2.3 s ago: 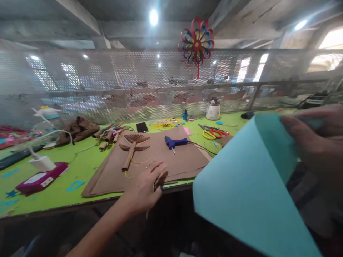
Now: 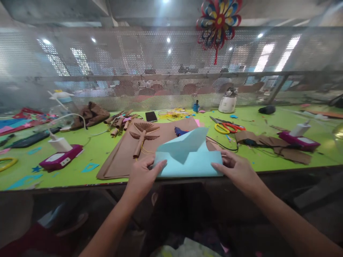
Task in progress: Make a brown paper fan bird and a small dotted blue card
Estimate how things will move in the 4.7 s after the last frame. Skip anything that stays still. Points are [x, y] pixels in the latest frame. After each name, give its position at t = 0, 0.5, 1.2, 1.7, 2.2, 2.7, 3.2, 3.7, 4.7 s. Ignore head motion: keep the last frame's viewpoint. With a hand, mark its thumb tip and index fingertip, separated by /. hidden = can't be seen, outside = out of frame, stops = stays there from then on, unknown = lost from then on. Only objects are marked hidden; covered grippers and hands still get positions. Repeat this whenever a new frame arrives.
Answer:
large light blue paper sheet: [186, 156] [176, 145] [177, 151] [178, 151] stops
left hand: [165, 162]/[163, 167] [162, 154]/[158, 161] [161, 158]/[156, 163] [160, 157]/[154, 163] [158, 156]/[158, 149] [157, 160]/[162, 165] [180, 183]/[175, 166] [180, 184]/[174, 169] [183, 184]/[176, 172]
right hand: [213, 163]/[211, 155] [204, 153]/[201, 143] [203, 153]/[200, 143] [204, 154]/[200, 144] [204, 155]/[208, 158] [202, 156]/[200, 156] [203, 157]/[200, 157] [203, 156]/[200, 155] [202, 154]/[199, 154]

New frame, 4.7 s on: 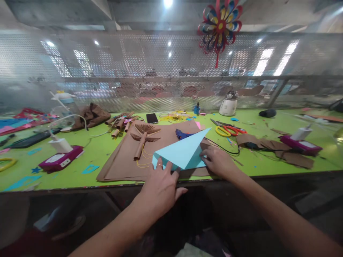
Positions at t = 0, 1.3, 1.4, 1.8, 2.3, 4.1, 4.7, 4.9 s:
large light blue paper sheet: [181, 153] [181, 154] [182, 154] [184, 155] [181, 153] [174, 150] [174, 141] [175, 143]
left hand: [185, 188]/[177, 175] [185, 190]/[179, 173] [185, 189]/[179, 174] [180, 192]/[179, 169] [168, 196]/[164, 175] [194, 159]/[196, 156] [191, 156]/[194, 153] [193, 158]/[194, 153]
right hand: [204, 156]/[201, 157] [194, 186]/[193, 169] [201, 183]/[199, 167] [207, 182]/[206, 165] [208, 182]/[204, 166] [211, 155]/[208, 156] [233, 129]/[232, 129] [233, 125]/[234, 125]

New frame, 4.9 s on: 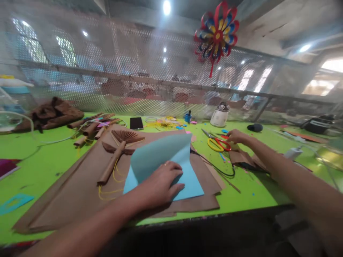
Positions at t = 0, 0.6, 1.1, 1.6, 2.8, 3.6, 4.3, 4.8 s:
large light blue paper sheet: [161, 163] [161, 164] [163, 162] [163, 162] [162, 161] [164, 162] [163, 162] [167, 165]
red-handled scissors: [223, 141] [220, 172] [231, 195] [230, 197] [225, 205] [220, 176] stops
left hand: [183, 187]/[185, 177] [184, 186]/[182, 176] [185, 184]/[190, 181] [186, 182]/[190, 181] [186, 183]/[190, 177] [183, 184]/[180, 179] [188, 197]/[178, 175] [181, 184]/[182, 173]
right hand: [227, 140]/[227, 140] [229, 180]/[221, 172] [242, 201]/[225, 190] [248, 206]/[229, 194] [249, 218]/[229, 201] [234, 183]/[221, 174] [232, 182]/[222, 172] [229, 185]/[220, 175]

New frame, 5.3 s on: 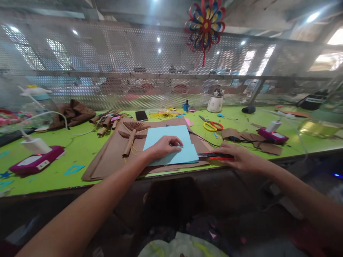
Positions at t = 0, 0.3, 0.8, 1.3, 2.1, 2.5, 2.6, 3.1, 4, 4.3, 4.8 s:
red-handled scissors: [212, 156] [213, 158] [211, 162] [209, 164] [207, 162] [204, 163] [204, 163] [202, 163] [194, 167] [194, 171] [183, 173]
left hand: [181, 151]/[182, 147] [183, 148]/[183, 145] [188, 150]/[190, 151] [173, 159]/[176, 160] [167, 165]/[174, 164] [167, 165]/[174, 163] [168, 165]/[174, 163] [168, 165]/[174, 163] [165, 162]/[173, 161] [164, 162]/[171, 157] [163, 162]/[171, 158]
right hand: [220, 159]/[211, 153] [221, 161]/[211, 154] [220, 167]/[209, 159] [221, 169]/[210, 161] [217, 164]/[206, 158] [215, 167]/[205, 161] [215, 167]/[205, 161] [211, 167]/[203, 162] [203, 172]/[194, 165] [202, 174]/[192, 167] [193, 177]/[184, 171]

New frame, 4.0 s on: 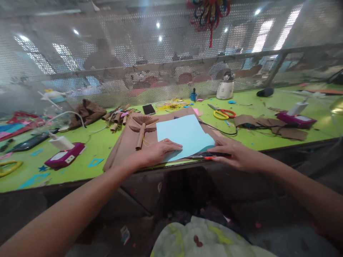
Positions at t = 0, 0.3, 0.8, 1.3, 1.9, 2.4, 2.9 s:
light blue paper strip: hidden hidden hidden hidden hidden [186, 149] [168, 132]
red-handled scissors: [205, 156] [205, 159] [195, 161] [186, 163] [224, 125] [220, 124] [215, 118]
left hand: [175, 151]/[183, 150] [174, 151]/[181, 147] [174, 152]/[181, 147] [174, 152]/[182, 148] [178, 155]/[176, 144] [177, 154]/[170, 150] [165, 131]/[169, 136]
right hand: [215, 159]/[205, 154] [214, 162]/[203, 155] [205, 165]/[196, 159] [194, 167]/[186, 163] [231, 134]/[226, 129] [222, 126]/[223, 128] [217, 120]/[215, 120]

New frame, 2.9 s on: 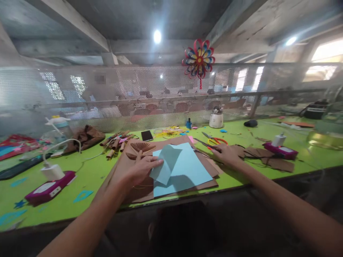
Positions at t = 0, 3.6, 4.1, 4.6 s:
large light blue paper sheet: [186, 170] [198, 211] [188, 194] [185, 182]
light blue paper strip: [167, 163] hidden [188, 144] [184, 145]
red-handled scissors: [211, 148] [212, 155] stops
stack of brown paper sheets: [150, 175] hidden [153, 164] [148, 164]
right hand: [213, 150]/[211, 150] [207, 171]/[202, 171] [199, 165]/[197, 166] [199, 158]/[193, 157]

